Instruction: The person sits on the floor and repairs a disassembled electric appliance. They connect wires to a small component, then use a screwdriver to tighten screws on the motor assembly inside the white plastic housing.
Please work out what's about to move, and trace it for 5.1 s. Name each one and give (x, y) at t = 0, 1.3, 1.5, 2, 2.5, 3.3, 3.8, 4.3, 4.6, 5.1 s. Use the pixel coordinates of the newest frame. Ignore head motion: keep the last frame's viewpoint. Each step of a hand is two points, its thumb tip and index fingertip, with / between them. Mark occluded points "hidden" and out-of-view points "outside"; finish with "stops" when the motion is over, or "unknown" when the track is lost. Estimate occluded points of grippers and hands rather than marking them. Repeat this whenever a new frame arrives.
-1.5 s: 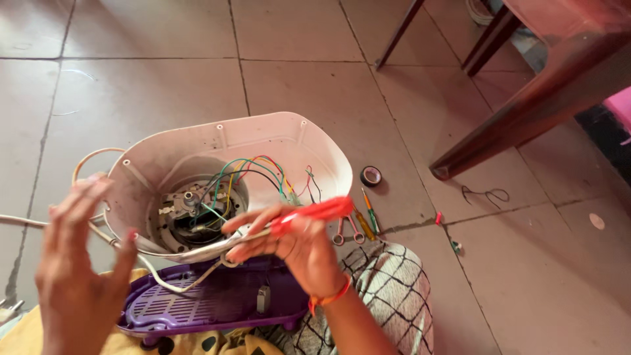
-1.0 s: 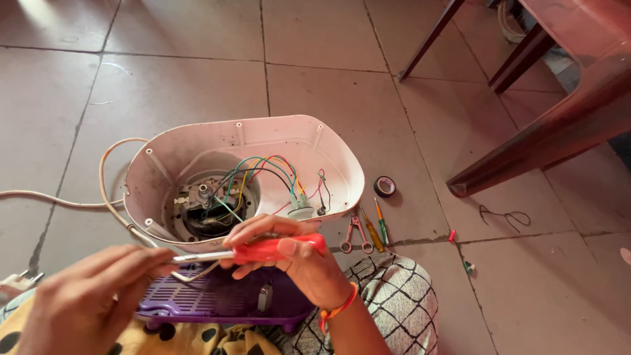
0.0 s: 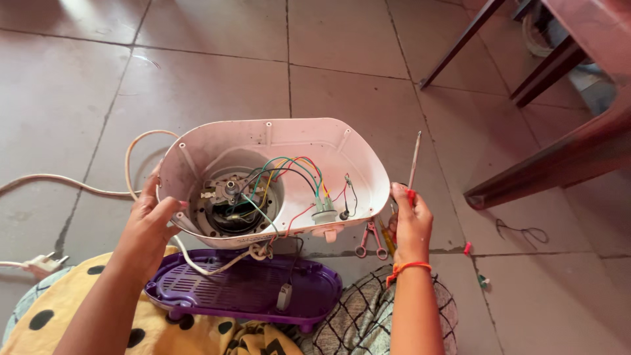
red-handled screwdriver: (411, 189) (243, 270) (242, 265) (243, 267) (242, 265) (217, 254) (218, 258) (211, 263) (238, 257) (228, 259)
white plastic appliance housing with motor: (273, 180) (282, 216) stops
left hand: (180, 200)/(171, 163) (194, 234)/(182, 188) (195, 233)/(183, 188) (193, 235)/(181, 189) stops
right hand: (400, 187)/(393, 191) (242, 279)/(238, 259) (243, 273)/(240, 254) (244, 276)/(241, 257) (243, 274)/(238, 256) (220, 272)/(213, 264) (209, 274)/(217, 268) (198, 278)/(216, 253) (236, 275)/(224, 248) (228, 264)/(246, 259)

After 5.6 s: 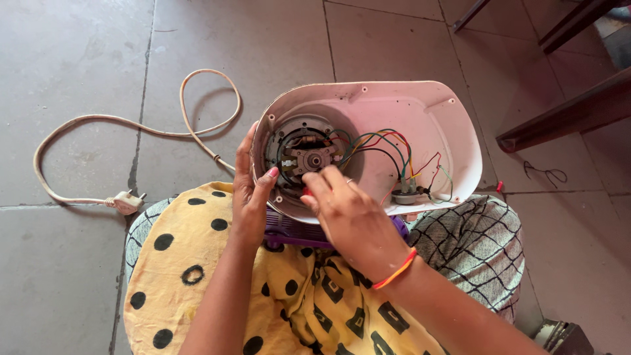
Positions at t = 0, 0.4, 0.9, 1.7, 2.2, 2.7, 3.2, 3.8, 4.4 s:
red-handled screwdriver: (307, 192) (321, 183) (322, 183) (306, 187) (311, 188) (309, 187) (313, 184) (318, 189) (313, 189)
right hand: (311, 199)/(309, 180) (319, 199)/(299, 169) (313, 195)/(305, 175) (305, 184)/(321, 184) (298, 199)/(293, 173) (300, 197)/(298, 179) (314, 196)/(307, 184) (317, 199)/(313, 169) (320, 191)/(328, 185)

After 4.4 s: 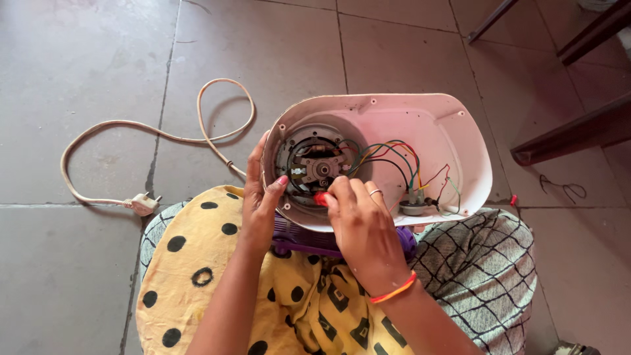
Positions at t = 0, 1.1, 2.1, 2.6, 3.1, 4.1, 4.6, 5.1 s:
red-handled screwdriver: (321, 198) (320, 200) (311, 192) (320, 193) (319, 194) (332, 196) (387, 191) (306, 197)
white plastic appliance housing with motor: (377, 161) (376, 160) (368, 158) (363, 157) (359, 157) (363, 158) (372, 161) (373, 162)
right hand: (328, 200)/(335, 194) (322, 199)/(335, 194) (295, 204)/(296, 179) (314, 203)/(323, 183) (313, 206)/(301, 178) (336, 207)/(341, 186) (387, 182)/(382, 170) (312, 219)/(319, 212)

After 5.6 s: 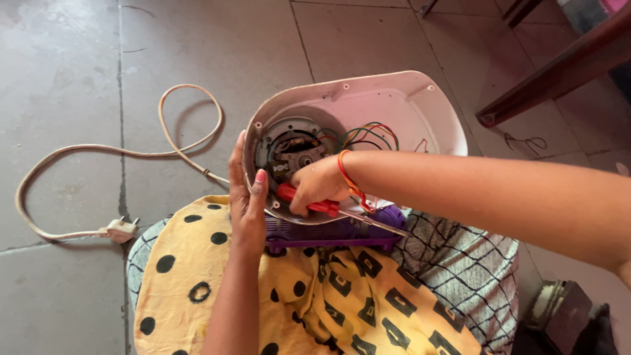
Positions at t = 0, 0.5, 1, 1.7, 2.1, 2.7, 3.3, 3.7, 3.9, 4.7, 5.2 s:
red-handled screwdriver: (330, 207) (329, 202) (255, 147) (234, 178) (233, 175) (235, 178) (234, 178) (231, 177) (237, 176) (239, 175) (237, 171)
white plastic appliance housing with motor: (353, 145) (349, 144) (354, 146) (354, 150) (356, 148) (358, 150) (358, 150) (356, 145) (359, 150) (360, 156) (359, 160)
left hand: (263, 172)/(242, 133) (262, 174)/(234, 135) (252, 206)/(269, 173) (258, 187)/(267, 188) (262, 188)/(274, 188) (264, 189)/(276, 190) (262, 190)/(275, 190) (262, 190)/(273, 189) (263, 187)/(277, 189) (263, 187)/(274, 182) (259, 190)/(274, 188)
right hand: (300, 216)/(296, 214) (299, 218)/(294, 216) (223, 88)/(229, 90) (301, 195)/(302, 192) (308, 199)/(291, 197) (301, 205)/(286, 202) (294, 208)/(286, 202) (286, 208)/(284, 200) (287, 209)/(283, 201) stops

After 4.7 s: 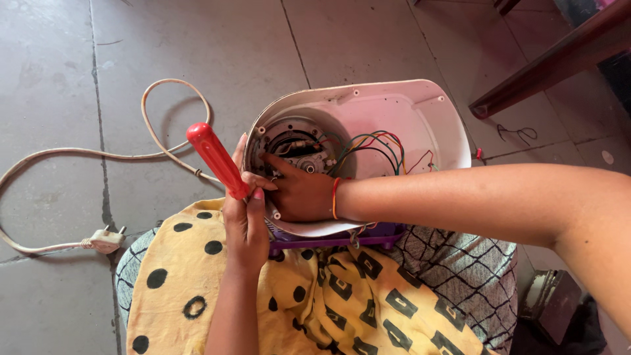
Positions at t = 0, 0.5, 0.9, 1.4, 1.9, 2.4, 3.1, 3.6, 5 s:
red-handled screwdriver: (230, 177) (227, 175) (222, 175) (216, 177) (228, 178) (224, 178) (231, 177) (220, 178) (229, 176)
left hand: (255, 190)/(267, 184) (251, 194)/(268, 191) (245, 193)/(261, 189) (242, 190)/(260, 183) (253, 183)/(247, 141) (249, 186)/(232, 146) (254, 186)/(242, 143) (245, 186)/(233, 142) (253, 185)/(239, 141)

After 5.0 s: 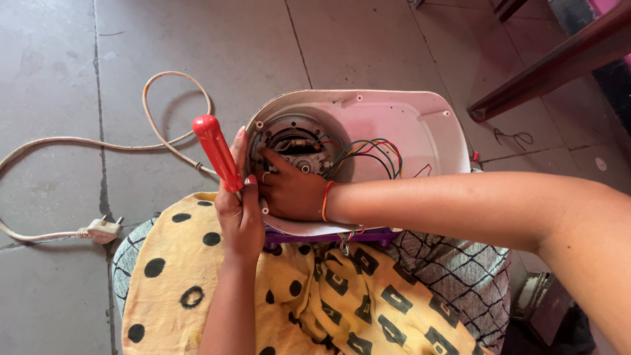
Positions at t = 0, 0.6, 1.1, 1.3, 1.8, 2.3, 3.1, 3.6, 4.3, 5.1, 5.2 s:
red-handled screwdriver: (227, 171) (226, 171) (230, 172) (226, 173) (212, 176) (203, 162) (225, 150) (224, 136) (547, 77) (422, 140) (412, 127)
white plastic appliance housing with motor: (356, 159) (356, 159) (358, 158) (357, 160) (343, 161) (334, 152) (345, 132) (346, 132) (339, 122) (353, 159) (355, 161)
small dark screw: hidden hidden hidden hidden (387, 117) (409, 120) (413, 107) stops
left hand: (250, 181)/(239, 136) (250, 182)/(243, 137) (252, 182)/(246, 139) (250, 182)/(241, 140) (239, 183)/(227, 142) (235, 175)/(224, 132) (249, 167)/(238, 124) (264, 162)/(240, 130) (243, 166)/(234, 111) (252, 196)/(250, 141) (254, 198)/(253, 143)
right hand: (272, 203)/(268, 194) (271, 205)/(269, 197) (276, 204)/(273, 196) (284, 203)/(277, 195) (396, 128)/(394, 114) (408, 126)/(411, 120) (325, 155)/(324, 141) (220, 143)/(236, 67) (521, 67)/(552, 42) (450, 120)/(436, 118) (435, 126)/(429, 116)

